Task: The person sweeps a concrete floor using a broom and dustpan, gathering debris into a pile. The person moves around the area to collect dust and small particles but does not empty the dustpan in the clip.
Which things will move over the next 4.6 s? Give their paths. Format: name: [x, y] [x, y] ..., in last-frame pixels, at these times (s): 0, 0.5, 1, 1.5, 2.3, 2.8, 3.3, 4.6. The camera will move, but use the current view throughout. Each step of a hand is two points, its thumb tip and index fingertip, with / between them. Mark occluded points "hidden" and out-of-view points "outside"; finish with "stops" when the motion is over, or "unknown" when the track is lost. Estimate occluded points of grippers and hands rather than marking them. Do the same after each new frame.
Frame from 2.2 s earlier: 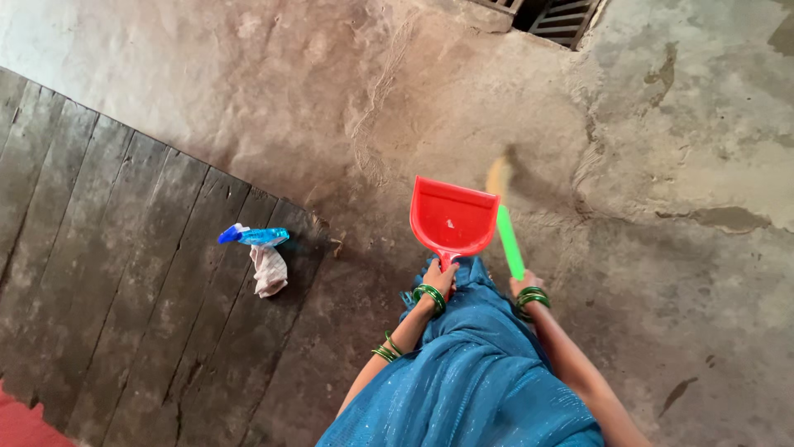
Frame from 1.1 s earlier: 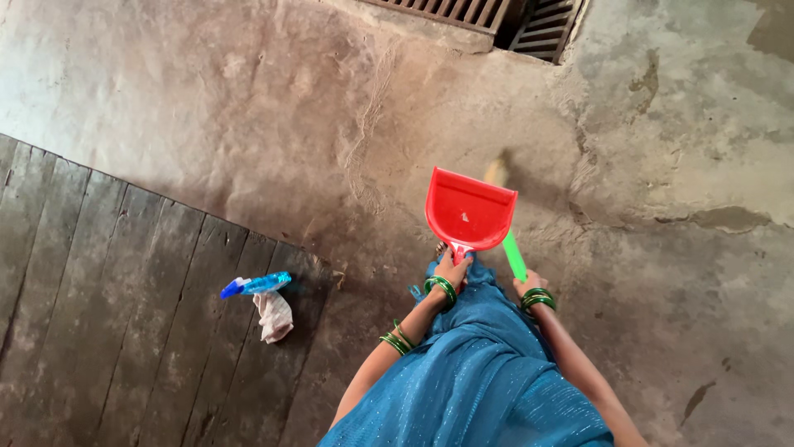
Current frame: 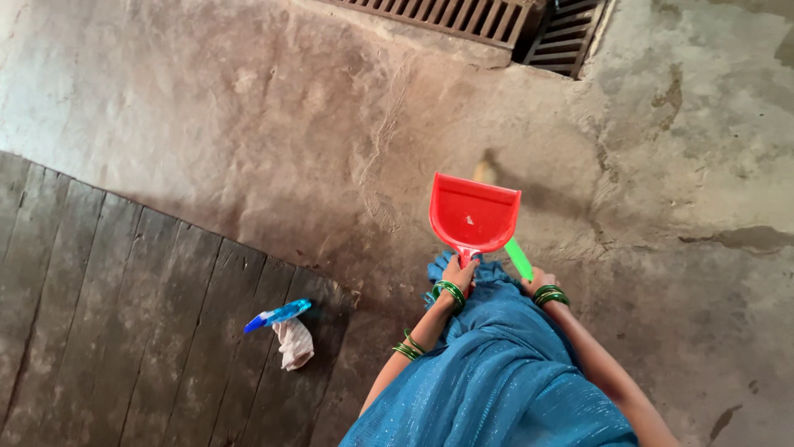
red plastic dustpan: [473, 216] [510, 195] [543, 163] [552, 160] [545, 172] [526, 192] [497, 230] [503, 251]
green-handled grass broom: [506, 232] [572, 194] [558, 200] [612, 147] [577, 168] [576, 184] [518, 246] [540, 263]
left hand: [478, 260]/[467, 258] [512, 240]/[499, 240] [550, 211]/[535, 211] [561, 206]/[546, 208] [556, 220]/[538, 222] [539, 239]/[521, 240] [508, 276]/[495, 275] [507, 300]/[494, 298]
right hand: [518, 275]/[526, 267] [578, 245]/[589, 243] [581, 231]/[585, 229] [622, 198]/[633, 192] [611, 212]/[617, 197] [586, 239]/[601, 218] [544, 280]/[549, 259] [563, 308]/[571, 295]

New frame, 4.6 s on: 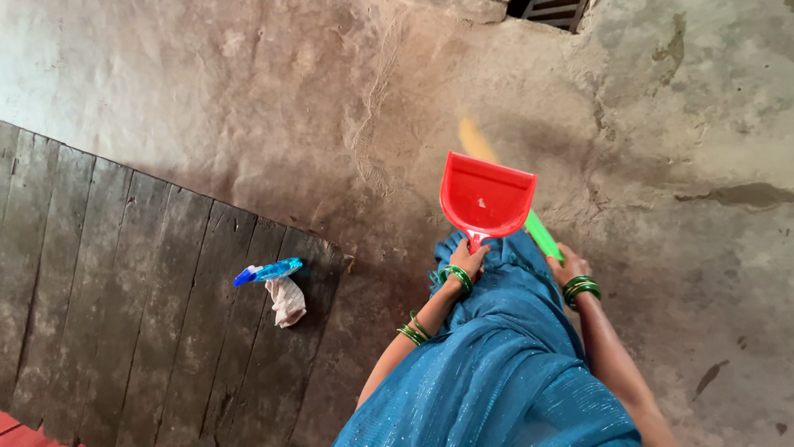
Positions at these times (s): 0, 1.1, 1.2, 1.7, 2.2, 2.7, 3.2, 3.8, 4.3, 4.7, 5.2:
red plastic dustpan: [485, 197] [495, 181] [501, 173] [524, 120] [524, 107] [505, 62] [469, 35] [450, 41] [445, 24] [455, 44] [446, 54]
green-handled grass broom: [522, 209] [520, 194] [542, 158] [591, 115] [548, 108] [596, 51] [468, 73] [524, 15] [468, 51] outside [431, 46]
left hand: [488, 245]/[477, 245] [494, 226]/[483, 226] [501, 218]/[489, 218] [529, 167]/[515, 170] [537, 151]/[521, 154] [507, 106]/[496, 114] [475, 80]/[464, 90] [460, 81]/[452, 92] [473, 60]/[465, 71] [493, 70]/[478, 88] [494, 65]/[481, 87]
right hand: [543, 252]/[553, 240] [541, 232]/[551, 218] [561, 215]/[573, 205] [593, 161]/[608, 157] [576, 142]/[581, 131] [592, 94]/[607, 100] [498, 93]/[502, 80] [526, 61]/[539, 62] [507, 58]/[506, 47] [526, 11]/[532, 6] [487, 53]/[486, 46]

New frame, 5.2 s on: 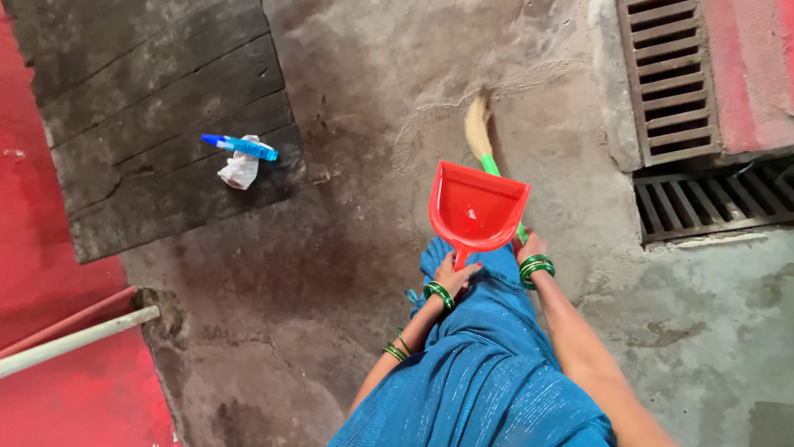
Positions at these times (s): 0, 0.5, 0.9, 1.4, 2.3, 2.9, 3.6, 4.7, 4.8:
red plastic dustpan: [476, 209] [466, 247] [423, 293] [388, 295] [371, 249] [402, 226] [409, 205] [415, 265] [415, 274]
green-handled grass broom: [494, 174] [433, 274] [446, 263] [396, 282] [410, 181] [446, 233] [435, 232] [434, 280] [445, 278]
left hand: [480, 265]/[465, 256] [469, 299]/[458, 290] [431, 340]/[424, 337] [405, 338]/[401, 335] [391, 290]/[388, 290] [411, 270]/[407, 270] [401, 250]/[398, 248] [381, 294]/[379, 283] [379, 302]/[378, 289]
right hand: [511, 234]/[521, 225] [496, 308]/[478, 297] [492, 308]/[483, 294] [440, 324]/[438, 315] [444, 247]/[438, 237] [494, 265]/[486, 259] [468, 290]/[463, 278] [410, 324]/[424, 313] [408, 329]/[422, 318]

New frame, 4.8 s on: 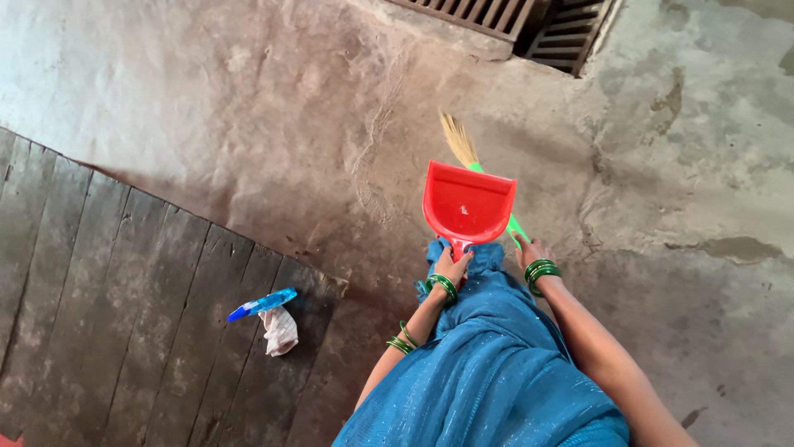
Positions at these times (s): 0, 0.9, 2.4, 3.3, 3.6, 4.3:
red plastic dustpan: [468, 206] [478, 228] [427, 230] [412, 234] [411, 228] [400, 229]
green-handled grass broom: [489, 185] [528, 212] [448, 249] [464, 243] [417, 248] [462, 241]
left hand: [471, 253]/[460, 252] [476, 275]/[464, 272] [420, 278]/[411, 272] [407, 278]/[400, 275] [405, 274]/[398, 270] [395, 272]/[391, 270]
right hand: [514, 249]/[511, 231] [525, 268]/[540, 264] [440, 286]/[451, 280] [453, 290]/[464, 289] [424, 279]/[436, 273] [453, 282]/[461, 284]

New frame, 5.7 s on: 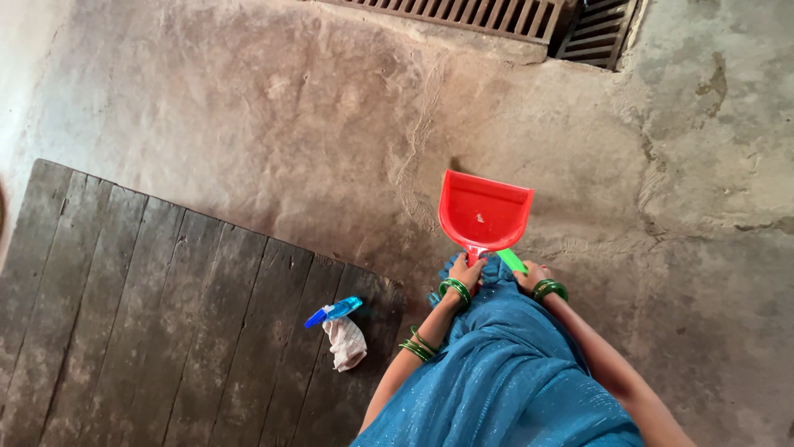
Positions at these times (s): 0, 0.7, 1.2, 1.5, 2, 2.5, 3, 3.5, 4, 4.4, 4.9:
red plastic dustpan: [484, 214] [490, 213] [504, 186] [521, 166] [495, 159] [531, 140] [545, 131] [537, 74] [526, 62] [530, 55] [543, 43]
green-handled grass broom: [498, 242] [568, 199] [500, 209] [562, 137] [546, 137] [528, 156] [641, 123] [532, 94] [595, 65] [528, 100] [576, 37]
left hand: [485, 259]/[475, 258] [492, 256]/[483, 257] [508, 231]/[497, 233] [526, 208]/[515, 212] [510, 199]/[500, 206] [539, 182]/[529, 186] [546, 171]/[533, 176] [533, 115]/[521, 120] [518, 99]/[512, 107] [525, 91]/[519, 98] [542, 76]/[535, 87]
right hand: [509, 267]/[517, 259] [560, 233]/[571, 242] [529, 237]/[531, 224] [579, 192]/[590, 185] [564, 176]/[573, 170] [569, 187]/[572, 167] [624, 164]/[637, 166] [564, 127]/[570, 117] [583, 104]/[595, 107] [546, 128]/[549, 122] [593, 79]/[606, 76]

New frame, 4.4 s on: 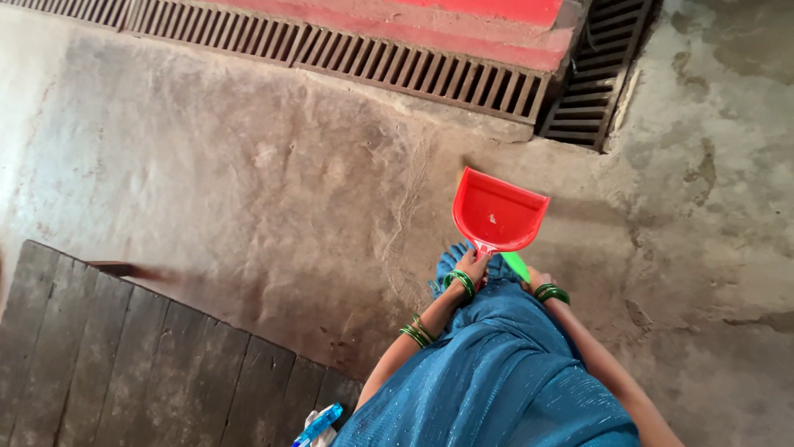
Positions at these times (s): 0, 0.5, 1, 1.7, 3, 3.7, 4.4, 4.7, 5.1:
red plastic dustpan: [498, 214] [511, 200] [523, 200] [513, 226] [511, 302] [524, 357] [478, 363] [467, 358] [453, 365]
green-handled grass broom: [500, 242] [545, 192] [537, 200] [559, 170] [550, 302] [576, 331] [498, 361] [480, 368] [561, 371]
left hand: [492, 253]/[488, 254] [509, 238]/[504, 242] [528, 236]/[524, 243] [526, 267]/[519, 271] [505, 341]/[501, 343] [517, 401]/[512, 398] [481, 409]/[474, 409] [468, 403]/[461, 400] [453, 410]/[447, 405]
right hand: [517, 277]/[521, 265] [561, 242]/[576, 234] [564, 244]/[570, 233] [576, 223]/[584, 211] [557, 350]/[566, 344] [593, 411]/[610, 394] [512, 408]/[520, 392] [512, 418]/[522, 410] [549, 413]/[566, 419]

